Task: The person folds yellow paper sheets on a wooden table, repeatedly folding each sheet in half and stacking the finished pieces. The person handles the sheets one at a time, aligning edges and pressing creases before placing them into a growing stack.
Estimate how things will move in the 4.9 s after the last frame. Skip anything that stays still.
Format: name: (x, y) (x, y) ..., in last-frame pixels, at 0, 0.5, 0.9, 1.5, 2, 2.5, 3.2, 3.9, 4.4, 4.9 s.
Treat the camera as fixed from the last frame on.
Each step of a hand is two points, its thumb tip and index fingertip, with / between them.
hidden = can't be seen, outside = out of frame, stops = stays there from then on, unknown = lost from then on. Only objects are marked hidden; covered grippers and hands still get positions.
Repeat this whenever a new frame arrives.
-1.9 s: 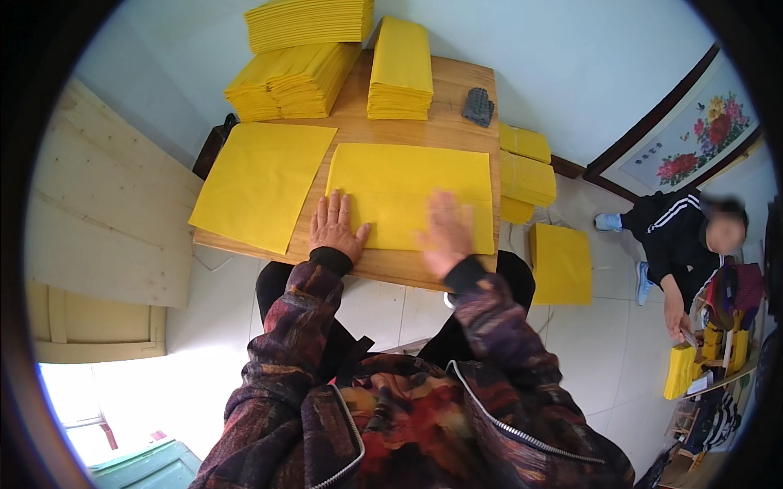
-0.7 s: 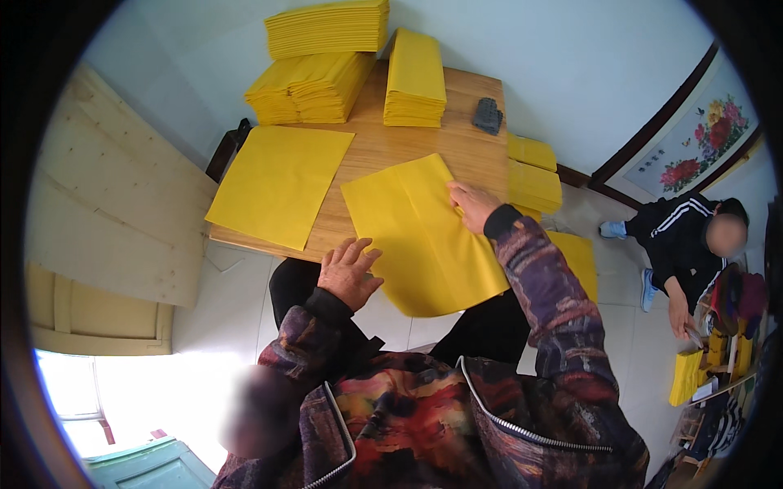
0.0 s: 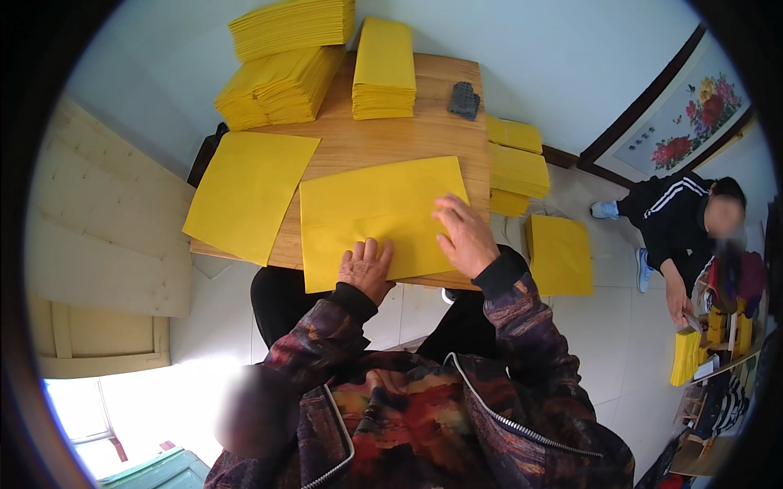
folded yellow paper sheets: (384, 220) (387, 225) (390, 228) (393, 231) (394, 230) (390, 232) (403, 233) (389, 231) (395, 233) (396, 232)
left hand: (391, 284)/(390, 245) (350, 289)/(348, 255) (326, 229)/(313, 198) (336, 228)/(309, 201) (340, 229)/(312, 204) (340, 225)/(317, 206) (373, 194)/(351, 169) (305, 188)/(301, 175) (399, 193)/(388, 168) (346, 207)/(324, 182)
right hand: (440, 234)/(439, 215) (455, 256)/(461, 232) (469, 183)/(475, 181) (459, 166)/(468, 172) (460, 167)/(470, 169) (432, 192)/(439, 163) (437, 193)/(439, 162) (449, 180)/(452, 160) (446, 189)/(447, 167) (441, 193)/(446, 166)

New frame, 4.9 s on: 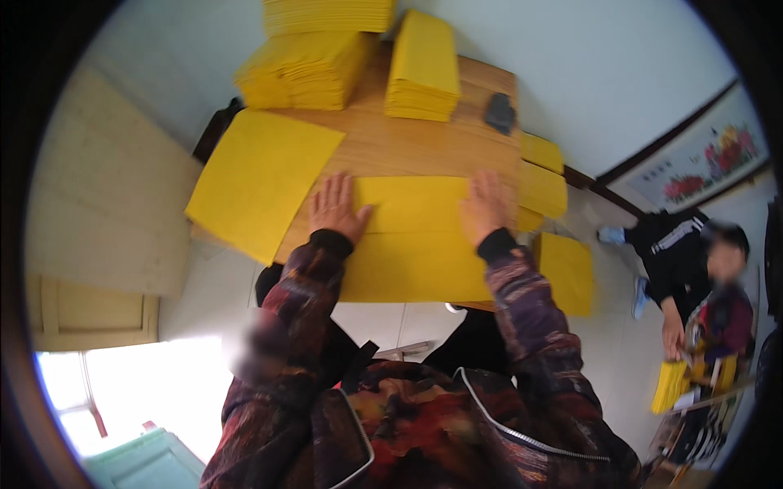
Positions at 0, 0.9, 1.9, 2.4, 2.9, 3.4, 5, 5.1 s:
left hand: (365, 207)/(345, 177) (361, 250)/(352, 201) (327, 278)/(342, 258) (324, 269)/(330, 260) (305, 283)/(300, 233) (294, 224)/(298, 217) (320, 282)/(341, 265) (318, 282)/(340, 264)
right hand: (465, 205)/(473, 178) (479, 289)/(495, 245) (465, 304)/(473, 260) (484, 302)/(489, 268) (515, 276)/(510, 249) (505, 251)/(508, 231) (490, 302)/(489, 278) (491, 302)/(489, 279)

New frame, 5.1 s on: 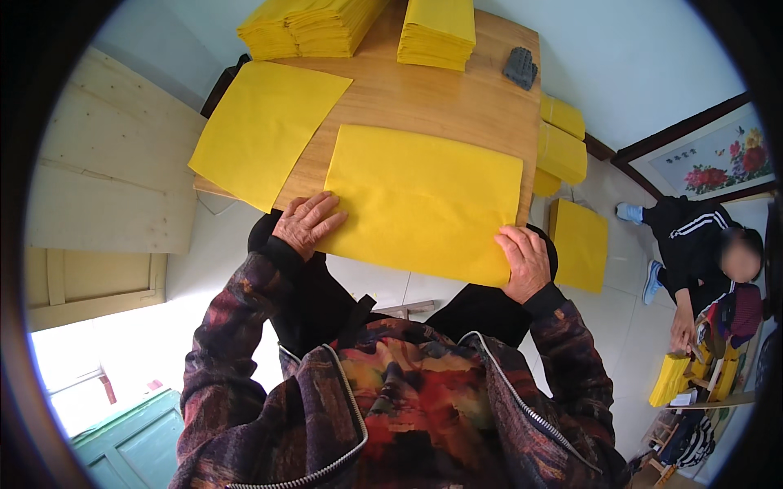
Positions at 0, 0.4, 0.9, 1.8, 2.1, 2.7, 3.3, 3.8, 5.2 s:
folded yellow paper sheets: (422, 202) (419, 210) (421, 197) (425, 188) (424, 188) (424, 187) (420, 183) (418, 180) (425, 184)
left hand: (320, 231)/(343, 213) (320, 235)/(335, 213) (324, 211)/(328, 202) (333, 179)/(318, 184) (334, 178)/(318, 186) (337, 177)/(324, 182) (339, 175)/(327, 165) (336, 173)/(328, 152) unknown
right hand: (501, 262)/(500, 237) (502, 264)/(500, 247) (506, 249)/(510, 242) (512, 212)/(518, 224) (513, 211)/(520, 222) (512, 208)/(520, 218) (503, 197)/(510, 188) (488, 187)/(510, 178) (477, 209)/(513, 180)

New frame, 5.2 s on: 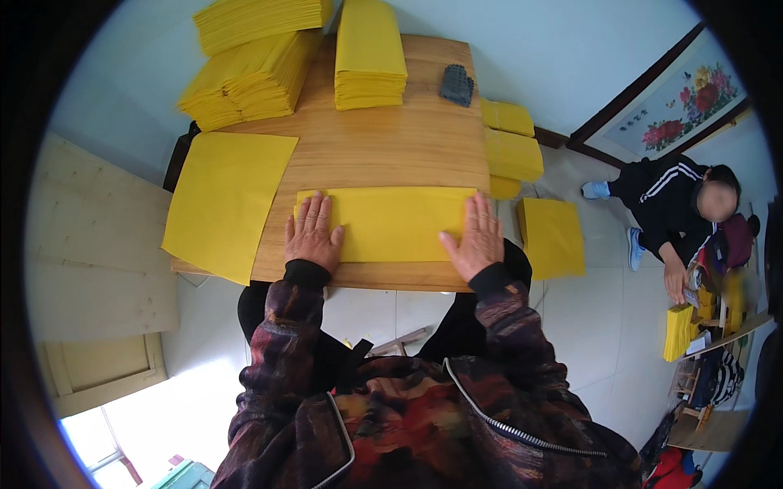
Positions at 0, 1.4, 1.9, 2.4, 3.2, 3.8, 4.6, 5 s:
folded yellow paper sheets: (388, 224) (382, 219) (376, 218) (395, 243) (376, 175) (392, 170) (396, 178) (398, 176)
right hand: (442, 236)/(471, 199) (431, 223)/(450, 187) (433, 223)/(450, 186) (425, 306)/(424, 295) (428, 245)/(426, 236) (416, 215)/(412, 198) (409, 231)/(401, 201) (403, 218)/(394, 209)

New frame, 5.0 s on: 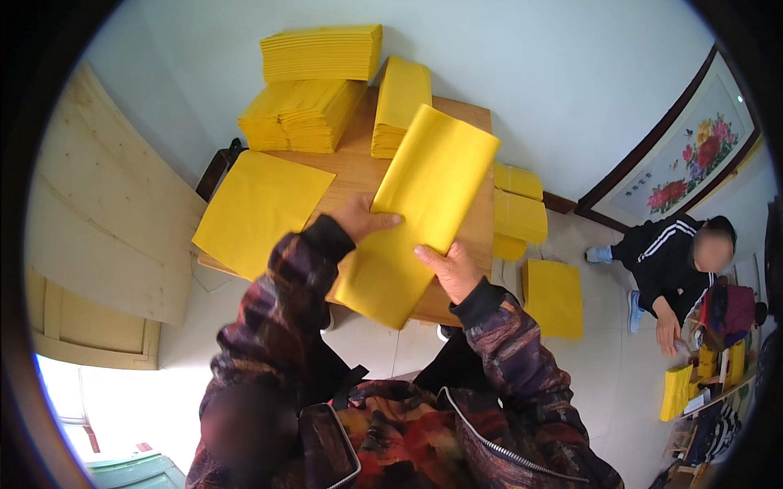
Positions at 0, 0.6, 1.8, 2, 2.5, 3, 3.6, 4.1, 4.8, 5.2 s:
folded yellow paper sheets: (416, 218) (397, 255) (390, 256) stops
left hand: (399, 223)/(404, 216) (375, 228)/(378, 200) (311, 263)/(298, 241) (311, 262)/(299, 237) (348, 281)/(346, 226) (348, 276)/(347, 233) (345, 273)/(350, 234) (352, 277)/(354, 233) stops
right hand: (416, 252)/(409, 245) (409, 321)/(402, 303) (467, 267)/(480, 249) (467, 278)/(480, 267) (450, 280)/(453, 235) (451, 282)/(457, 250) (443, 302)/(441, 263) (440, 291)/(440, 261) (439, 283)/(441, 256) (439, 281)/(440, 257)

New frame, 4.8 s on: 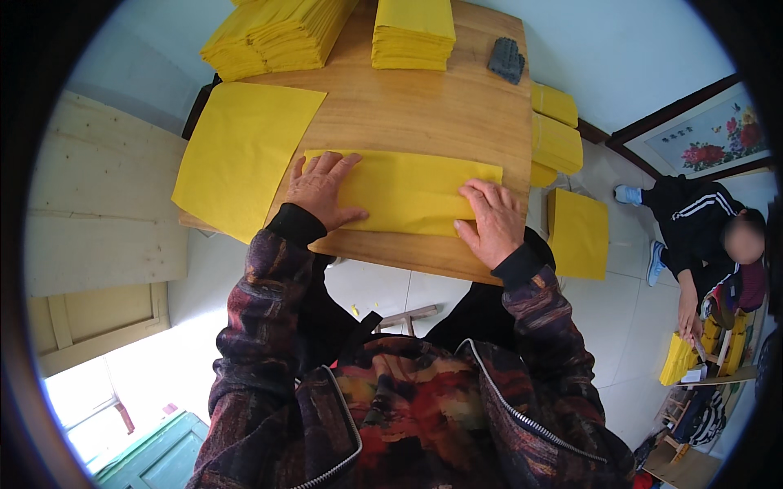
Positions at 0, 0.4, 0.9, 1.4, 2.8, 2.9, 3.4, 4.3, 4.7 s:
left hand: (361, 214)/(355, 157) (357, 214)/(350, 157) (354, 208)/(350, 157) (405, 244)/(423, 213) (413, 256)/(428, 222) unknown
right hand: (461, 223)/(465, 191) (461, 220)/(464, 191) (464, 217)/(465, 190) (462, 216)/(464, 188) (498, 202)/(508, 194) (495, 202)/(504, 193) (485, 192)/(498, 182) (479, 192)/(499, 185) (483, 214)/(493, 210)

